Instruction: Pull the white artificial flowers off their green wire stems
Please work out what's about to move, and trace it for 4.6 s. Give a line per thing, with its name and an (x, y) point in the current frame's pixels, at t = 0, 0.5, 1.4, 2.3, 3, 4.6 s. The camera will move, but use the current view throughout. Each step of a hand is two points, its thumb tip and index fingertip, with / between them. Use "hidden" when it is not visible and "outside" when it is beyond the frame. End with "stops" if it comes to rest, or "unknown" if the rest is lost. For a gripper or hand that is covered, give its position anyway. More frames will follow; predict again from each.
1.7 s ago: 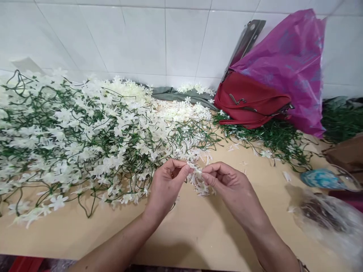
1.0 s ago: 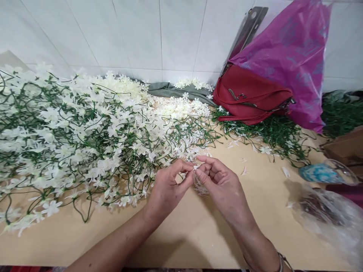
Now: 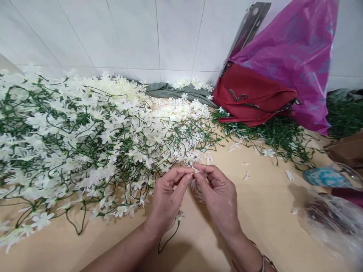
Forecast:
green wire stem with white flowers: (170, 234) (162, 237) (151, 240) stops
green wire stem: hidden hidden hidden (191, 188) (181, 204) (182, 196)
white artificial flower: (196, 172) (208, 168) (236, 163) (208, 175) (198, 179) (187, 179)
left hand: (191, 175)/(194, 172) (187, 227)/(188, 231) (193, 146)/(200, 149) (195, 176)/(194, 169) (190, 172)/(187, 178) (184, 176)/(184, 180)
right hand: (195, 172)/(194, 169) (210, 168)/(210, 169) (237, 163)/(236, 164) (209, 173)/(205, 173) (200, 178)/(198, 178) (186, 176)/(187, 179)

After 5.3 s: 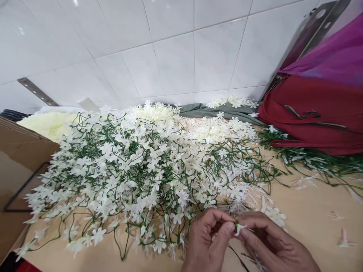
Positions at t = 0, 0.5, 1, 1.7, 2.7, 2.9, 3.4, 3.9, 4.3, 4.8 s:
green wire stem: (234, 248) (231, 253) (228, 254) (231, 255) (227, 253) (227, 250) (229, 255) (222, 235) (220, 254) (239, 249)
left hand: (232, 222)/(234, 227) (231, 221)/(233, 230) (230, 221)/(234, 230) (233, 222)/(236, 229) (231, 220)/(234, 223) (232, 222)/(237, 226) (229, 221)/(233, 229) (227, 215)/(214, 191) (225, 232)/(245, 248) (232, 233)/(253, 240)
right hand: (237, 229)/(239, 229) (234, 228)/(236, 236) (235, 226)/(238, 235) (239, 225)/(240, 230) (239, 223)/(238, 215) (239, 224)/(241, 225) (234, 221)/(235, 228) (279, 203)/(276, 203) (279, 197)/(280, 205) (242, 192)/(236, 193)

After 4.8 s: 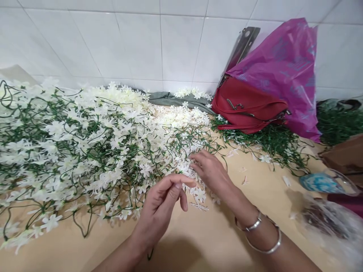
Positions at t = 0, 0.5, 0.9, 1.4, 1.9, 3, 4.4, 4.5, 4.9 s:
green wire stem: (183, 190) (181, 183) (180, 184) (182, 190) (200, 191) (180, 176) (172, 175) stops
white artificial flower: hidden hidden hidden hidden hidden (195, 169) (187, 172) (189, 171) (183, 174)
left hand: (180, 182)/(192, 183) (173, 161)/(180, 162) (165, 152)/(172, 163) (169, 158)/(174, 171) (182, 193)/(188, 189) (176, 185)/(181, 183) (180, 178)/(180, 178) (180, 178)/(180, 178) (182, 178)/(179, 172)
right hand: (195, 162)/(191, 164) (208, 166)/(205, 162) (187, 186)/(187, 192) (187, 188)/(186, 196) (211, 193)/(215, 211) (196, 171)/(195, 174) (188, 174)/(189, 170) (189, 172)/(189, 170) (188, 175)/(186, 175)

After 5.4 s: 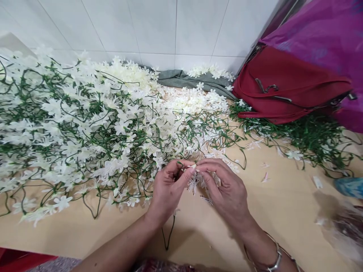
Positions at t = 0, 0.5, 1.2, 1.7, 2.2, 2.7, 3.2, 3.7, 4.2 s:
green wire stem: (181, 167) (176, 166) (174, 174) (179, 170) (194, 165) (197, 169) (193, 170) (191, 170) (192, 168)
white artificial flower: (193, 167) (189, 164) (192, 170) (196, 174) (210, 164) (207, 167) (201, 169) (197, 169) (197, 169)
left hand: (194, 169)/(194, 168) (193, 166)/(186, 168) (191, 170)/(189, 173) (193, 172)/(194, 170) (192, 168)/(196, 164) (198, 174)/(205, 170) (195, 174)/(199, 173) (192, 173)/(195, 175) (192, 172)/(195, 173)
right hand: (204, 170)/(197, 173) (193, 174)/(189, 168) (200, 173)/(194, 174) (206, 172)/(197, 169) (210, 164)/(208, 165) (206, 168)/(205, 168) (201, 169)/(202, 170) (197, 172)/(199, 174) (197, 170)/(196, 168)

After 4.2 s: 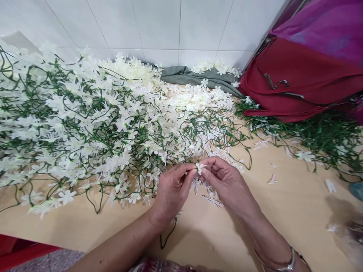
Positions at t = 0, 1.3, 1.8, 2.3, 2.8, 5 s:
right hand: (199, 169)/(198, 167) (204, 170)/(199, 172) (201, 171)/(199, 174) (206, 164)/(203, 157) (200, 169)/(201, 168) (227, 156)/(224, 157)

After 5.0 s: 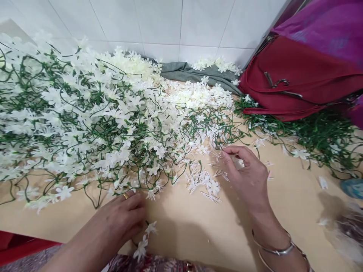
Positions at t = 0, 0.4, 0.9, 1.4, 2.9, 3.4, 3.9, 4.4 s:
green wire stem: hidden hidden hidden (199, 159) (199, 172) (198, 171) (199, 181) (189, 206)
right hand: (225, 153)/(223, 154) (228, 152)/(227, 153) (210, 168)/(204, 166) (207, 155)/(201, 147) (201, 169)/(205, 162) (210, 161)/(212, 162) (223, 156)/(224, 155) (210, 173)/(209, 180)

